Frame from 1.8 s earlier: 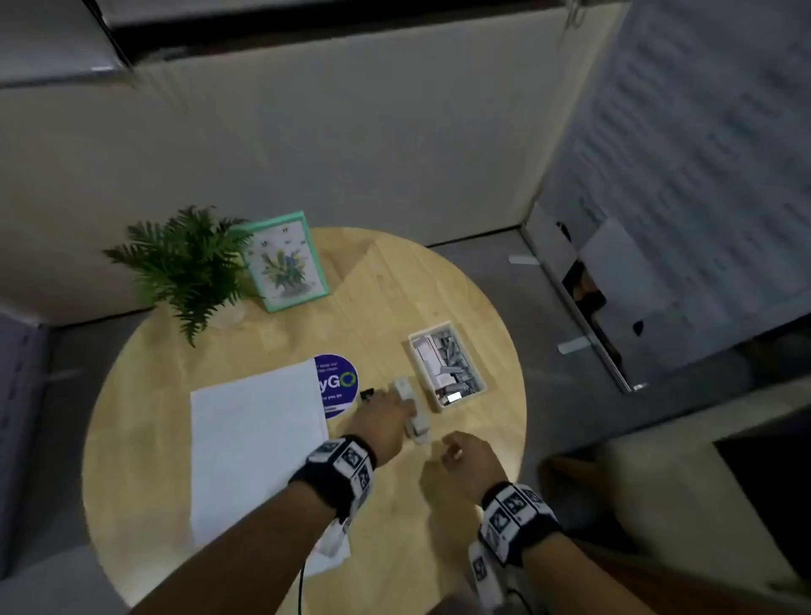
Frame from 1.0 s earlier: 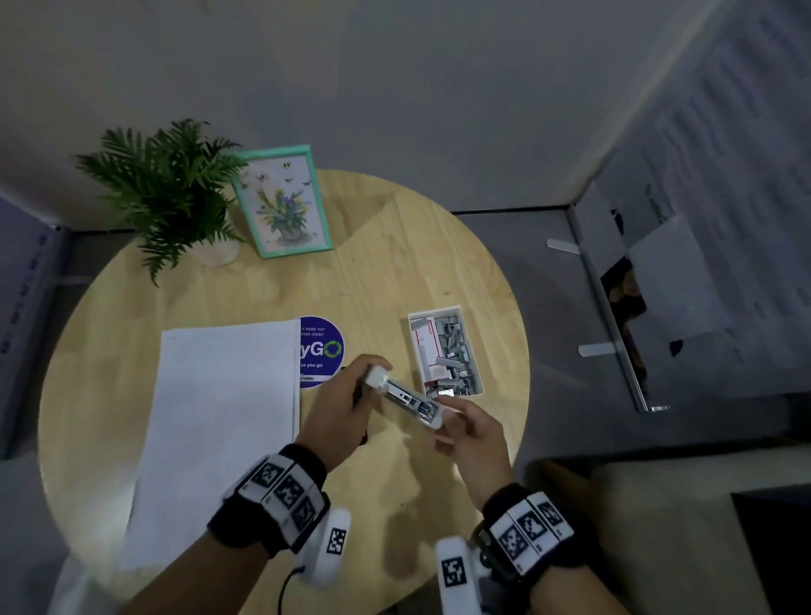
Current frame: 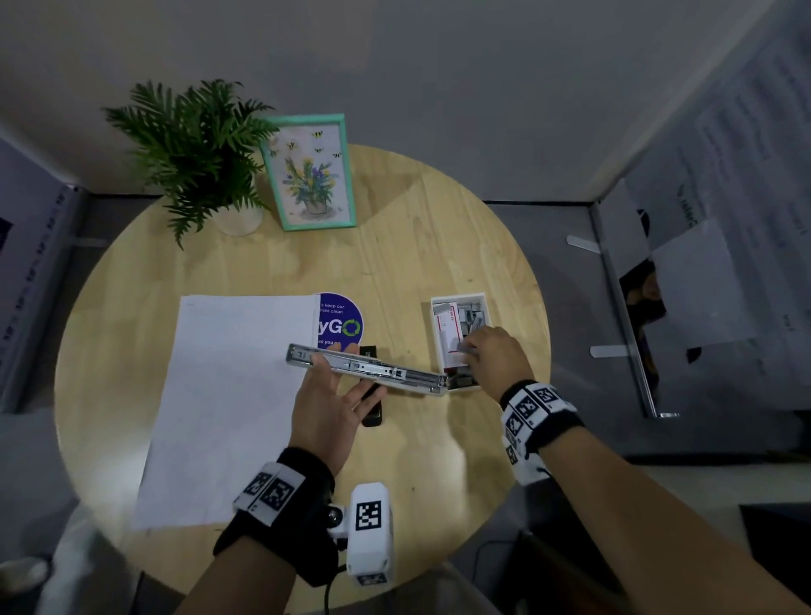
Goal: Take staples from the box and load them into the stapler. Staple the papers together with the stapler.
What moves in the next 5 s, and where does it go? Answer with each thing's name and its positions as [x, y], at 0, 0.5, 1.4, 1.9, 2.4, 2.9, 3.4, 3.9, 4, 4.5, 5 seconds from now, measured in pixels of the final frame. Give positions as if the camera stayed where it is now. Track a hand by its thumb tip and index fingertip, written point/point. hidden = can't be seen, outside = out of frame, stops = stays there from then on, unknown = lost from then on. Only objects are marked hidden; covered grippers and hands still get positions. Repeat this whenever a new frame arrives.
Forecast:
white stapler: [367, 369] [365, 364] [358, 360] [358, 361] [363, 368] [364, 368] [365, 404] [282, 396] [277, 401] [282, 406] [148, 189]
set of white papers: [234, 406] [234, 406] [234, 406] [234, 406] [234, 406] [234, 406] [234, 406] [234, 406] [234, 406] [228, 405] [100, 409]
small strip of staples: hidden [441, 349] [425, 359] [423, 363] [439, 369] hidden hidden hidden hidden hidden hidden
left hand: [318, 351]/[344, 341] [315, 348]/[341, 339] [313, 351]/[338, 341] [317, 354]/[342, 341] [313, 361]/[343, 344] [319, 359]/[332, 337] [356, 411]/[379, 371] [190, 346]/[185, 331] [191, 337]/[175, 325] [183, 317]/[185, 320] [72, 316]/[108, 308]
right hand: [472, 353]/[465, 351] [442, 353]/[447, 350] [430, 362]/[429, 359] [425, 362]/[427, 363] [438, 372]/[455, 360] [452, 360]/[428, 359] [386, 366]/[359, 396] [260, 407]/[278, 403] [258, 414]/[275, 407] [271, 433]/[279, 412] [105, 140]/[127, 152]

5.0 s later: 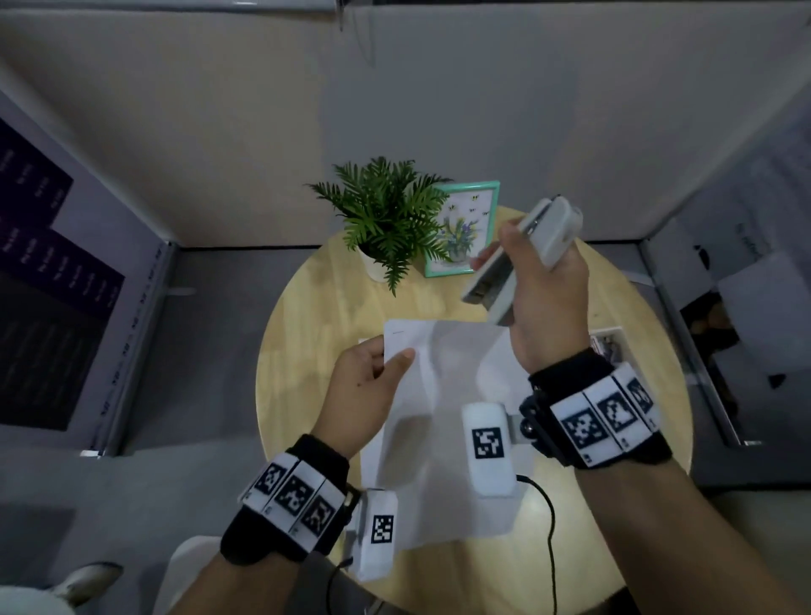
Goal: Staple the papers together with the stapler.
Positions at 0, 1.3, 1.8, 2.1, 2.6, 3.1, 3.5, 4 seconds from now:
white stapler: [526, 257] [587, 299] [564, 379] [546, 380] [555, 374] [601, 368] [561, 399] hidden
set of white papers: [444, 425] [453, 397] [502, 338] [499, 342] [493, 359] [444, 383] [452, 400] [388, 341]
left hand: [407, 352]/[425, 345] [419, 353]/[426, 336] [412, 389]/[470, 364] [413, 393]/[462, 370] [442, 377]/[441, 332] [404, 396]/[407, 393] [407, 408]/[414, 413] [398, 412]/[401, 396]
right hand: [504, 226]/[504, 232] [581, 227]/[576, 249] [507, 362]/[536, 356] [485, 373]/[529, 354] [505, 354]/[548, 356] [589, 353]/[606, 346] [560, 392]/[574, 398] [524, 401]/[493, 377]

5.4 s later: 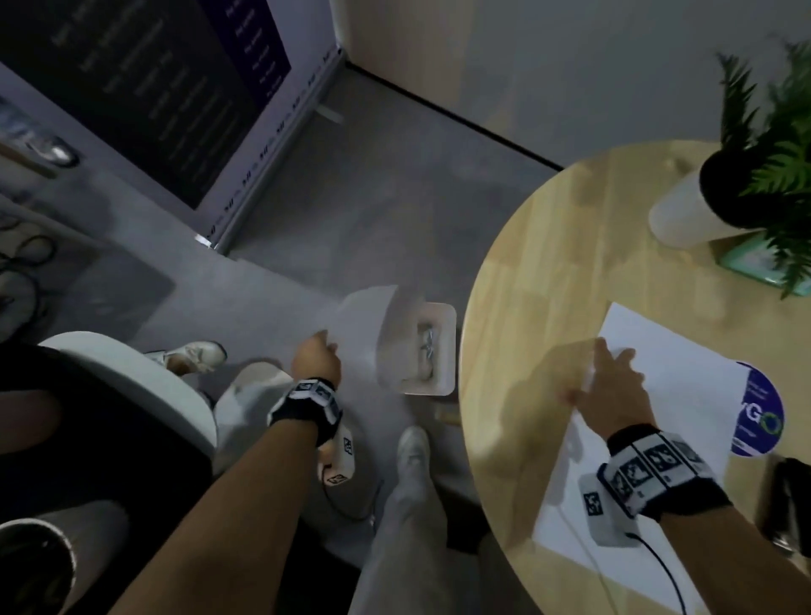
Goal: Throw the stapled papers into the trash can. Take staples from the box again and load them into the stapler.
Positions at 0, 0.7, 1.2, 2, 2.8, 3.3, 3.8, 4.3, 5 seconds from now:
black stapler: [791, 505] [791, 505] [791, 505] outside outside outside outside outside outside
left hand: [326, 351]/[322, 337] [373, 323]/[382, 308] [775, 444]/[792, 447] outside outside outside outside outside outside
right hand: [566, 389]/[604, 342] [567, 392]/[606, 344] [722, 550]/[707, 519] outside outside outside outside outside outside

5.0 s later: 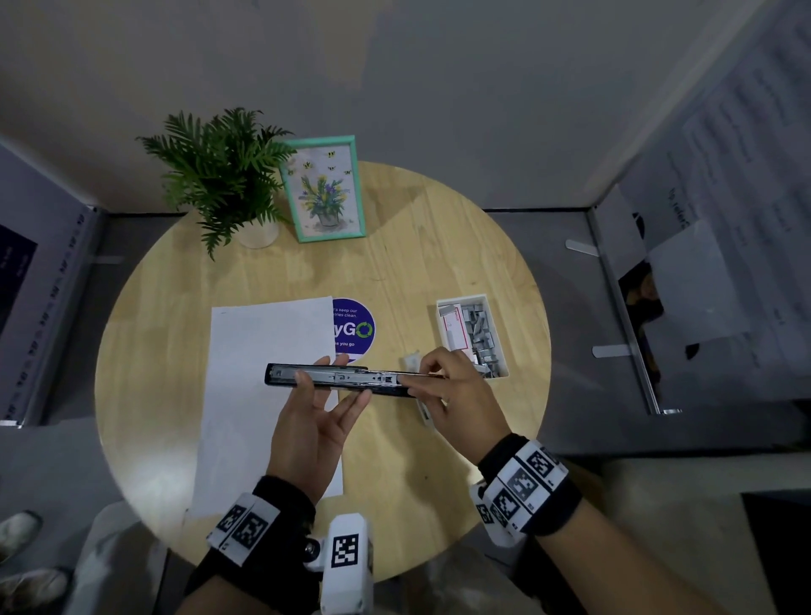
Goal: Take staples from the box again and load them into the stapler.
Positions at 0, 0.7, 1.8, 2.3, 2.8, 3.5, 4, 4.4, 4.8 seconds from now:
right hand: [417, 388]/[400, 376] [520, 371]/[512, 366] [500, 356]/[496, 357] [496, 373]/[488, 376] [489, 371]/[488, 373] [496, 351]/[494, 353] [484, 362]/[491, 361] [492, 354]/[495, 357] [493, 364]/[495, 362]

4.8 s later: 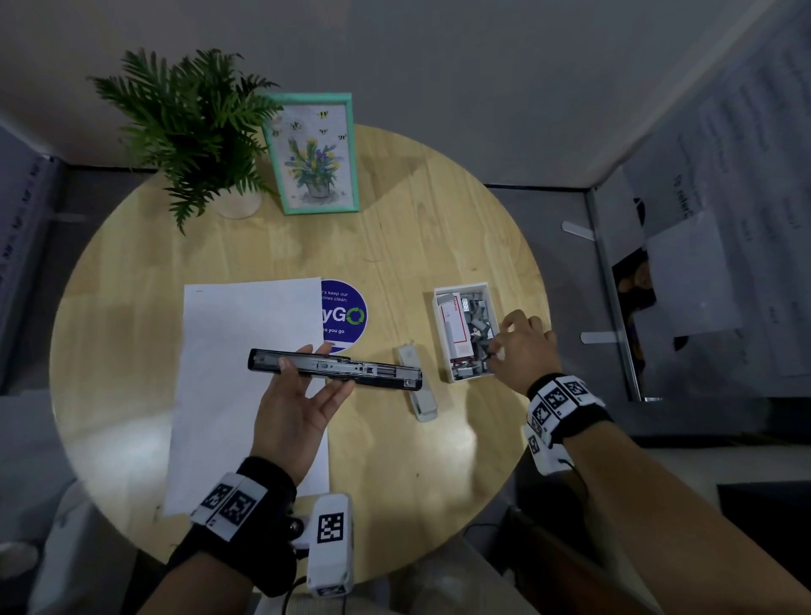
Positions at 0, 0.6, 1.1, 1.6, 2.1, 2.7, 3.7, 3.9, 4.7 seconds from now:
small strip of staples: hidden hidden [490, 332] [480, 326] hidden hidden [399, 344] [388, 351] [380, 353]
left hand: [287, 355]/[318, 348] [286, 358]/[314, 348] [286, 353]/[315, 346] [283, 350]/[312, 343] [284, 347]/[311, 340] [285, 345]/[314, 337] [274, 343]/[306, 331] stops
right hand: [493, 359]/[495, 356] [498, 350]/[499, 353] [495, 328]/[500, 330] [486, 338]/[485, 330] [490, 356]/[493, 360] [505, 356]/[496, 350] [408, 346]/[406, 340] [399, 356]/[397, 354] [387, 366]/[384, 358]

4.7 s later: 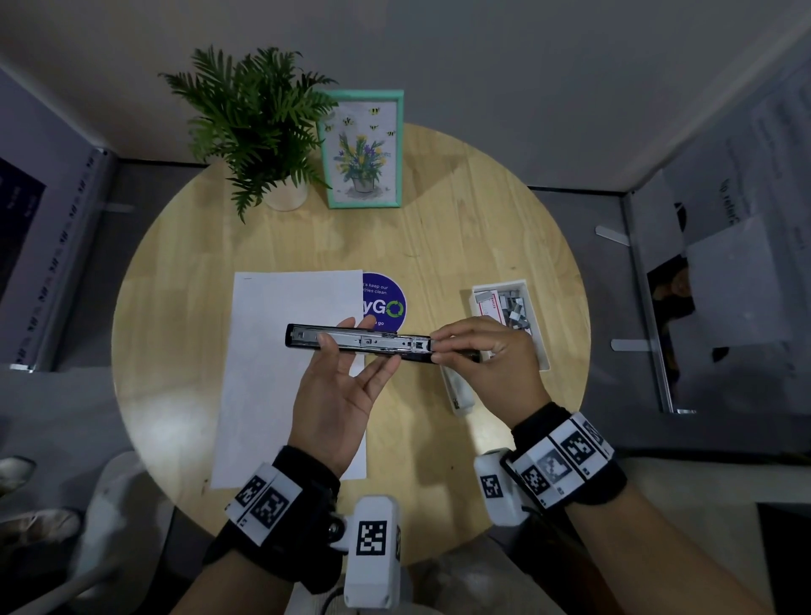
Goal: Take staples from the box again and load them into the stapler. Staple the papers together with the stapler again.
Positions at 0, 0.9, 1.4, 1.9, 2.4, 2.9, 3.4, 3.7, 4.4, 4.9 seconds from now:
black stapler: [378, 344] [382, 339] [406, 371] [332, 386] [347, 400] [354, 172] [300, 164] [304, 161] [342, 268] [308, 276]
set of white papers: [291, 377] [291, 377] [291, 377] [291, 377] [315, 389] [278, 363] [273, 358] [257, 349] [250, 316] [276, 268]
left hand: [327, 331]/[358, 319] [322, 328]/[351, 312] [395, 381]/[416, 340] [246, 330]/[241, 312] [272, 305]/[259, 307] [262, 288]/[270, 291] [269, 285]/[272, 309] [271, 294]/[196, 350] [197, 299]/[235, 241] [202, 314]/[245, 245]
right hand: [435, 355]/[433, 347] [483, 334]/[463, 317] [450, 336]/[419, 351] [317, 377]/[333, 396] [334, 415]/[338, 399] [339, 139]/[341, 151] [253, 103]/[295, 125] [258, 93]/[290, 135] [308, 209]/[331, 219] [252, 262]/[285, 254]

